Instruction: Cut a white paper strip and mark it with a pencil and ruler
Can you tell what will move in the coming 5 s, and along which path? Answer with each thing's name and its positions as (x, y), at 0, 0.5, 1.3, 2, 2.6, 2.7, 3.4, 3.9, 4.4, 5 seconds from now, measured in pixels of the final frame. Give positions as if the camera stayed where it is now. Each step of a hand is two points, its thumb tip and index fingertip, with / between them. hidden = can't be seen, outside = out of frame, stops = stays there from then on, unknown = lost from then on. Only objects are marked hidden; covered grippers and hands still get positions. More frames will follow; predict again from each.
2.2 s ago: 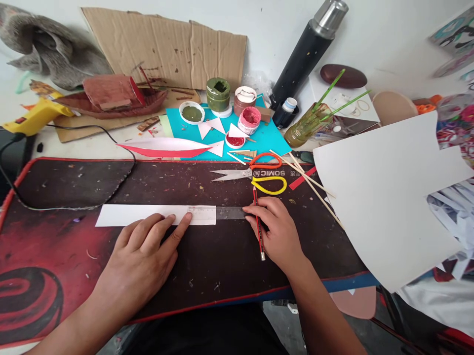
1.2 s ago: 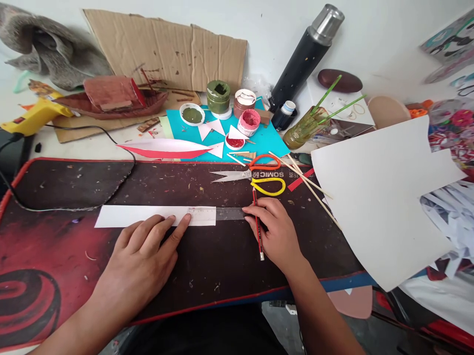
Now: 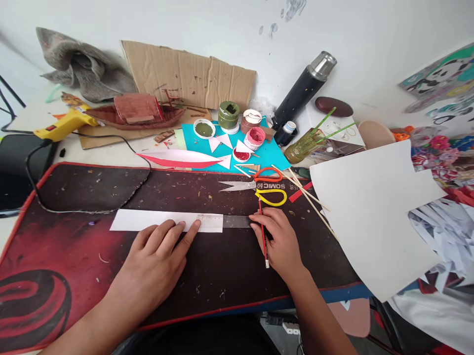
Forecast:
red pencil: (263, 231) (265, 232) (233, 214) (232, 217) (231, 218) (232, 217) (231, 217) (231, 218) (253, 225) (251, 236)
left hand: (180, 246)/(199, 223) (179, 248)/(200, 221) (182, 246)/(198, 222) (183, 247)/(197, 222) (184, 249)/(198, 223) (184, 248)/(197, 222) (183, 247)/(197, 222) (183, 248)/(197, 221) (182, 247)/(198, 222) (176, 242)/(189, 213)
right hand: (254, 222)/(247, 218) (257, 221)/(250, 218) (217, 203)/(206, 218) (210, 209)/(202, 219) (210, 209)/(202, 220) (210, 209)/(202, 220) (210, 209)/(204, 222) (210, 209)/(202, 221) (234, 213)/(224, 218) (240, 226)/(233, 220)

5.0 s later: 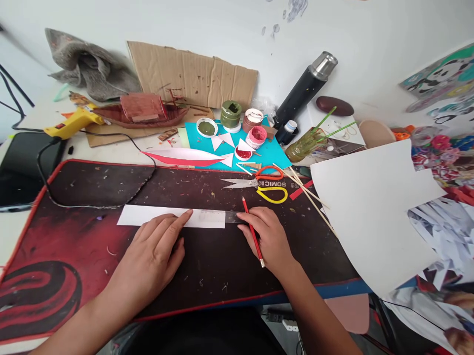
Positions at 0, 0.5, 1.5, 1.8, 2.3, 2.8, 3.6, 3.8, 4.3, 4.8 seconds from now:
white paper strip: (173, 216) (171, 217) (176, 254) (175, 254) (175, 254) (172, 255) (170, 252) (171, 252) (171, 253) (181, 244)
clear plastic ruler: (230, 217) (234, 212) (241, 210) (244, 212) (244, 221) (204, 222) (194, 224) (190, 233) (191, 232) (198, 222)
red pencil: (253, 232) (256, 229) (265, 229) (264, 228) (269, 239) (242, 241) (227, 245) (228, 246) (230, 249) (237, 236)
left hand: (180, 237)/(193, 209) (174, 233)/(186, 212) (194, 237)/(198, 216) (221, 210)/(229, 202) (217, 206)/(221, 215) (173, 246)/(191, 236) (178, 247)/(193, 229) (175, 249)/(190, 236) (177, 253)/(188, 237) (188, 244)/(197, 227)
right hand: (242, 223)/(235, 216) (245, 220)/(240, 212) (258, 219)/(251, 212) (258, 219)/(250, 213) (258, 224)/(250, 220) (229, 228)/(222, 229) (215, 236)/(210, 231) (214, 241)/(211, 232) (216, 242)/(213, 234) (225, 231)/(221, 223)

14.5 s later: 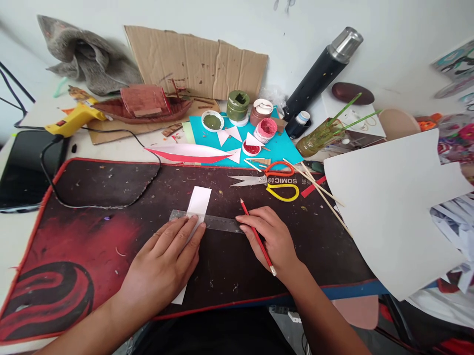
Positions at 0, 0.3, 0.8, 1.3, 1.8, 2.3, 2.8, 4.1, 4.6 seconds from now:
clear plastic ruler: (207, 222) (206, 221) (205, 220) (205, 221) (205, 221) (204, 221) (204, 221) (204, 222) (208, 243)
red pencil: (257, 237) (258, 229) (243, 213) (243, 213) (227, 210) (220, 209) (218, 210) (250, 229) (242, 243)
right hand: (244, 224)/(233, 220) (236, 220)/(226, 219) (221, 206)/(213, 212) (221, 206)/(214, 213) (203, 202)/(195, 219) (197, 204)/(192, 219) (197, 205)/(195, 221) (231, 222)/(221, 223) (230, 240)/(218, 231)

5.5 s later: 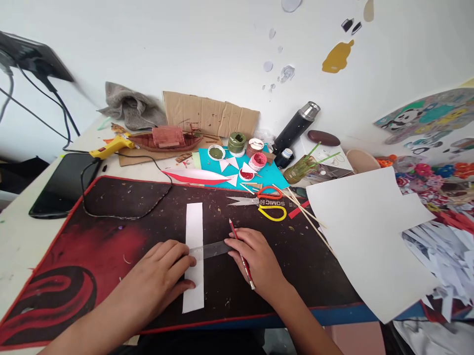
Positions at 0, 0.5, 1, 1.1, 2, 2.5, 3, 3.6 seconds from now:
white paper strip: (194, 253) (194, 253) (194, 242) (195, 241) (186, 270) (187, 268) (187, 264) (188, 260)
clear plastic ruler: (209, 250) (209, 250) (205, 236) (207, 228) (205, 219) (206, 221) (211, 220) (214, 219)
red pencil: (241, 253) (240, 252) (238, 242) (241, 237) (230, 223) stops
left hand: (192, 272)/(195, 265) (191, 259)/(197, 245) (186, 257)/(201, 249) (196, 269)/(212, 259) (192, 249)/(205, 232) (193, 252)/(207, 235) (196, 250)/(208, 229) (196, 248)/(207, 225)
right hand: (231, 249)/(223, 243) (231, 246)/(223, 243) (227, 236)/(221, 235) (229, 230)/(222, 230) (222, 218)/(215, 216) (220, 224)/(217, 215) stops

